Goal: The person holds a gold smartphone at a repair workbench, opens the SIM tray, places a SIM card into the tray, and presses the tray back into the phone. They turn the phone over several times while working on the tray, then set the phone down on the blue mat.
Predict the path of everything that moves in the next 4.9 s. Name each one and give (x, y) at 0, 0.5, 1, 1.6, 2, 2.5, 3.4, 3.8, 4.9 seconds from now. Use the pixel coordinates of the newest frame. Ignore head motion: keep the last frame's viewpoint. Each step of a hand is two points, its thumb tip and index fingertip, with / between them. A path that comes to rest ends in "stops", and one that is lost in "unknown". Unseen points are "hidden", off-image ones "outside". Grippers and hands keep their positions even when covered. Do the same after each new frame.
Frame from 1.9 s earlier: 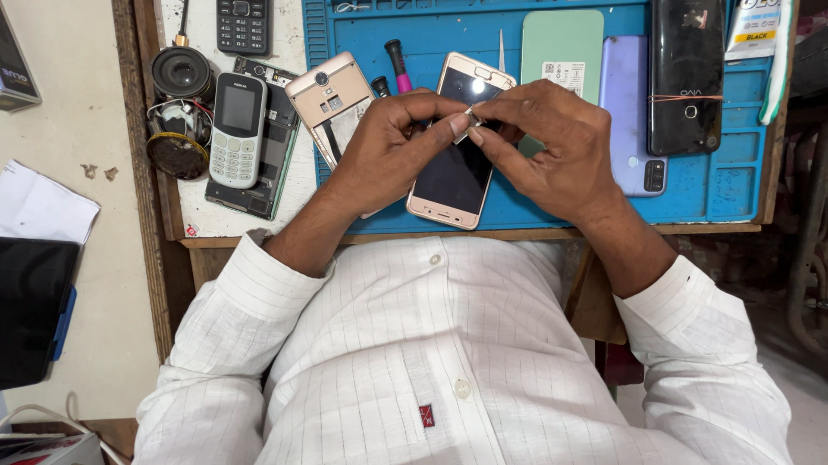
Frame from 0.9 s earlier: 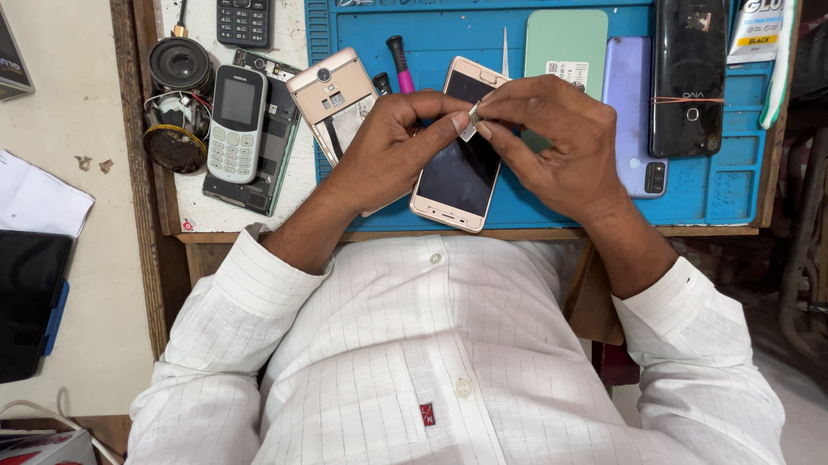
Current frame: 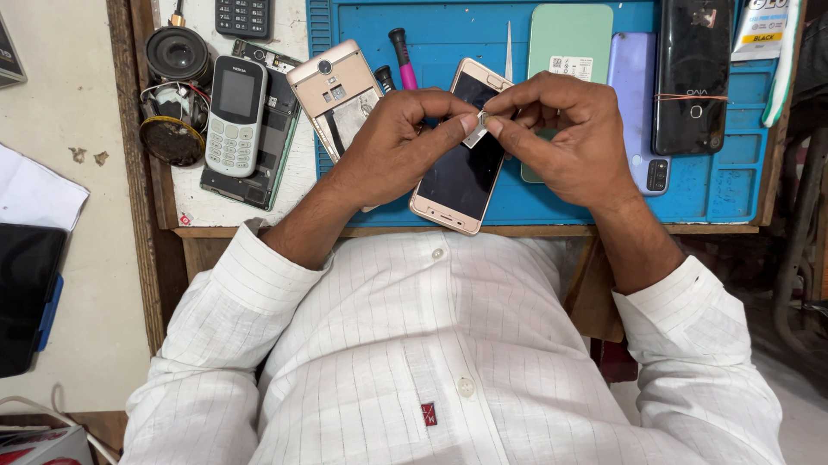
gold Asus smartphone: (462, 147) (467, 142) (467, 138) (476, 136) (478, 134) (434, 71) (472, 157) (499, 117) (414, 44)
SIM tray with SIM card: (477, 128) (490, 112) (482, 117) (496, 125) (497, 122) (527, 89) (556, 101) (544, 82) (496, 119)
left hand: (471, 120)/(485, 122) (472, 121)/(479, 126) (473, 121)/(478, 129) (482, 136)/(484, 135) (482, 133)/(484, 131) (424, 64)/outside (455, 181)/(487, 80) (442, 116)/(469, 58) (409, 52)/outside
right hand: (493, 125)/(495, 111) (512, 109)/(515, 101) (501, 116)/(500, 105) (509, 122)/(502, 108) (510, 120)/(507, 115) (547, 87)/(545, 86) (573, 104)/(569, 97) (565, 77)/(559, 75) (514, 116)/(515, 120)

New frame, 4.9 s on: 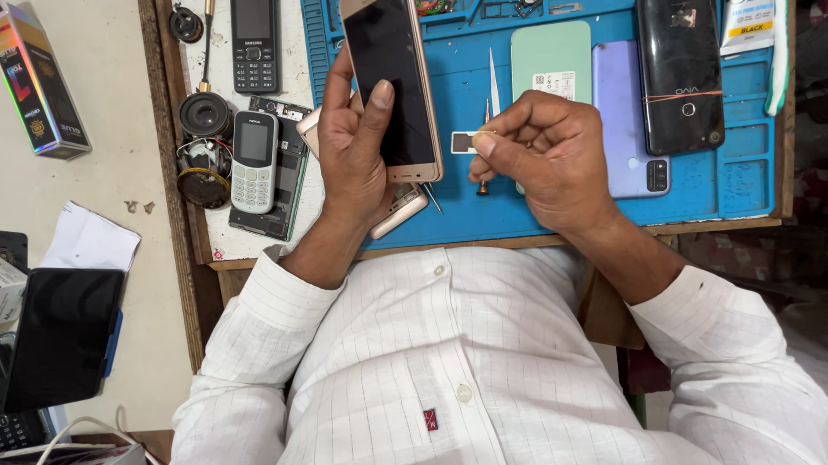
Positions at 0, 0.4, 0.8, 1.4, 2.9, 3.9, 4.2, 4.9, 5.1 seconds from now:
gold Asus smartphone: (392, 84) (392, 85) (391, 86) (392, 89) (378, 96) (390, 94) (389, 94) (390, 94) (408, 95)
SIM tray with SIM card: (470, 142) (472, 135) (466, 147) (471, 142) (454, 166) (462, 150) (459, 150) (459, 150) (473, 141)
left hand: (385, 93)/(363, 38) (388, 98)/(350, 40) (389, 100)/(347, 38) (393, 105)/(345, 41) (377, 106)/(352, 58) (395, 106)/(359, 64) (391, 105)/(359, 67) (395, 104)/(349, 57) (422, 123)/(354, 33)
right hand: (486, 138)/(488, 141) (488, 130)/(490, 134) (479, 142)/(483, 145) (485, 137)/(489, 141) (465, 166)/(469, 164) (469, 148)/(475, 149) (467, 146)/(473, 149) (470, 145)/(474, 148) (484, 135)/(486, 135)

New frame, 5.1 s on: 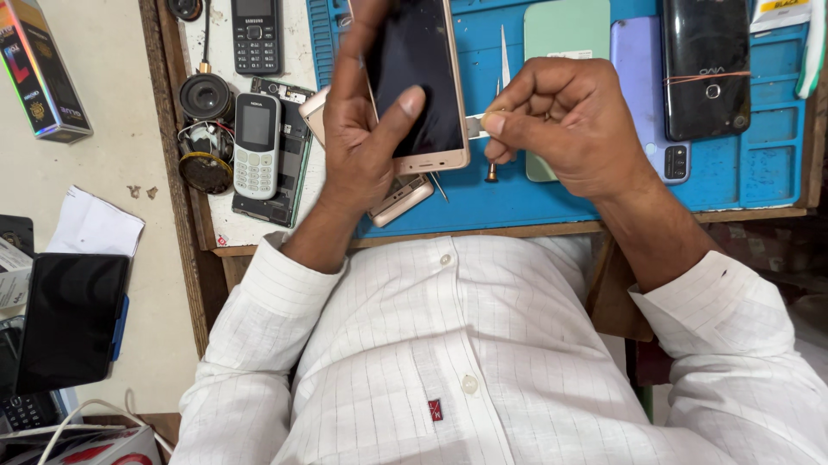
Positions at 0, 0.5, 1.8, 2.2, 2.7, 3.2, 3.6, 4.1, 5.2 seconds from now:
gold Asus smartphone: (414, 75) (383, 79) (429, 142) (411, 142) (412, 139) (420, 138) (420, 140) (418, 137) (412, 167)
SIM tray with SIM card: (483, 125) (532, 101) (566, 20) (483, 94) (472, 98) (479, 101) (480, 103) (477, 99) (476, 132)
left hand: (429, 106)/(357, 8) (386, 98)/(382, 33) (444, 167)/(457, 88) (411, 99)/(439, 90) (412, 99)/(440, 87) (425, 109)/(442, 90) (427, 116)/(440, 91) (430, 113)/(438, 86) (427, 120)/(449, 61)
right hand: (494, 119)/(496, 119) (558, 87)/(552, 100) (591, 25)/(579, 42) (503, 88)/(501, 90) (489, 97)/(490, 100) (493, 99)/(500, 109) (492, 99)/(502, 111) (492, 94)/(496, 104) (481, 141)/(480, 132)

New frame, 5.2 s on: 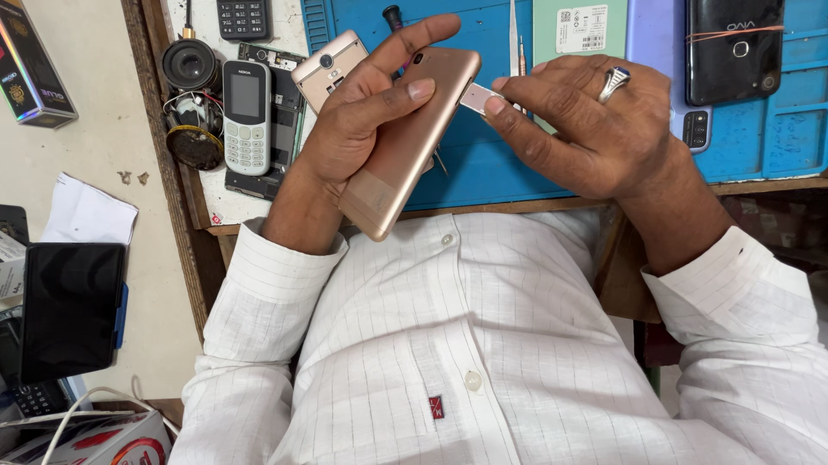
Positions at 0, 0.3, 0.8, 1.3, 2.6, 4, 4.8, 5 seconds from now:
gold Asus smartphone: (411, 142) (405, 143) (404, 150) (402, 146) (402, 147) (409, 152) (445, 176) (463, 227)
SIM tray with SIM card: (481, 99) (478, 105) (473, 118) (471, 118) (471, 113) (478, 121) (530, 111) (561, 156)
left hand: (426, 89)/(449, 23) (424, 96)/(447, 32) (425, 104)/(450, 40) (425, 102)/(447, 38) (428, 107)/(442, 39) (437, 120)/(445, 37) (377, 275)/(458, 66) (381, 308)/(470, 96)
right hand: (487, 110)/(486, 99) (486, 107)/(483, 103) (486, 121)/(480, 122) (481, 119)/(479, 114) (480, 112)/(483, 105) (484, 122)/(488, 113) (551, 109)/(548, 103) (577, 167)/(574, 153)

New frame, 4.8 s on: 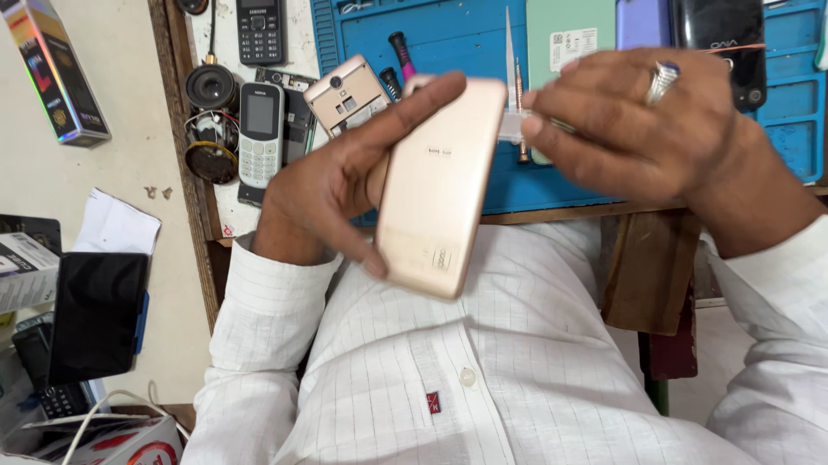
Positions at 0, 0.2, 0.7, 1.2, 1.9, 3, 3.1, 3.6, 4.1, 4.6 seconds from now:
gold Asus smartphone: (440, 185) (456, 231) (416, 113) (417, 78) (412, 78) (402, 79) (395, 76) (399, 71) (400, 73) (414, 82)
SIM tray with SIM card: (515, 125) (543, 165) (515, 118) (491, 137) (483, 139) (469, 135) (466, 128) (470, 131) (471, 128) (477, 138)
left hand: (377, 276)/(451, 86) (381, 307)/(461, 112) (442, 142)/(433, 174) (416, 95)/(437, 141) (416, 96)/(433, 116) (398, 84)/(429, 89) (391, 81)/(424, 93) (395, 86)/(422, 97) (399, 84)/(422, 91) (414, 102)/(430, 105)
right hand: (534, 123)/(530, 118) (559, 175)/(554, 161) (528, 122)/(530, 115) (504, 136)/(502, 139) (494, 135)/(495, 139) (480, 129)/(484, 133) (480, 124)/(485, 128) (482, 126)/(483, 129) (483, 121)/(484, 126) (484, 133)/(485, 132)

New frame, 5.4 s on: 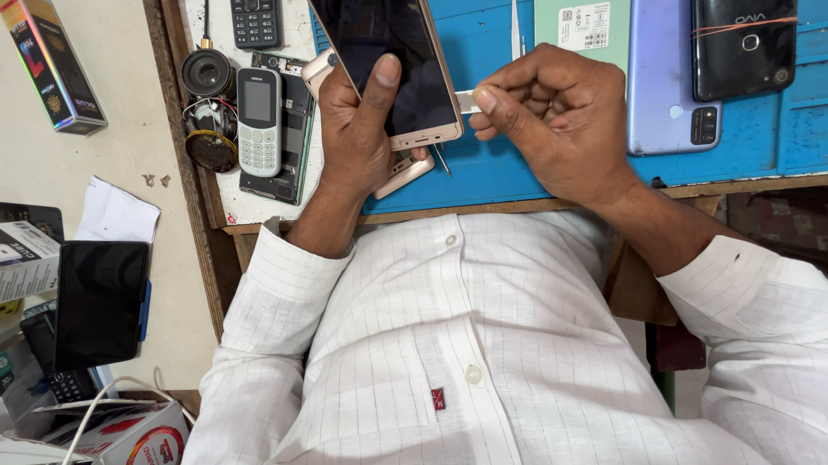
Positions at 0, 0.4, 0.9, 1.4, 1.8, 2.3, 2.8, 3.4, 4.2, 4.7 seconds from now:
gold Asus smartphone: (391, 54) (385, 52) (394, 56) (399, 56) (397, 56) (405, 61) (410, 66) (404, 60) (404, 61) (411, 63)
left hand: (387, 66)/(390, 105) (377, 64)/(400, 94) (390, 61)/(410, 82) (393, 59)/(420, 62) (387, 55)/(417, 58) (393, 55)/(426, 57) (401, 65)/(430, 69) (398, 63)/(422, 74) (400, 66)/(419, 76) (420, 77)/(421, 56)
right hand: (488, 95)/(491, 98) (495, 84)/(495, 86) (486, 98)/(490, 101) (481, 93)/(479, 84) (483, 117)/(476, 76) (485, 119)/(480, 87) (492, 103)/(480, 91) (493, 88)/(484, 75) (486, 94)/(476, 84) (488, 104)/(480, 93)

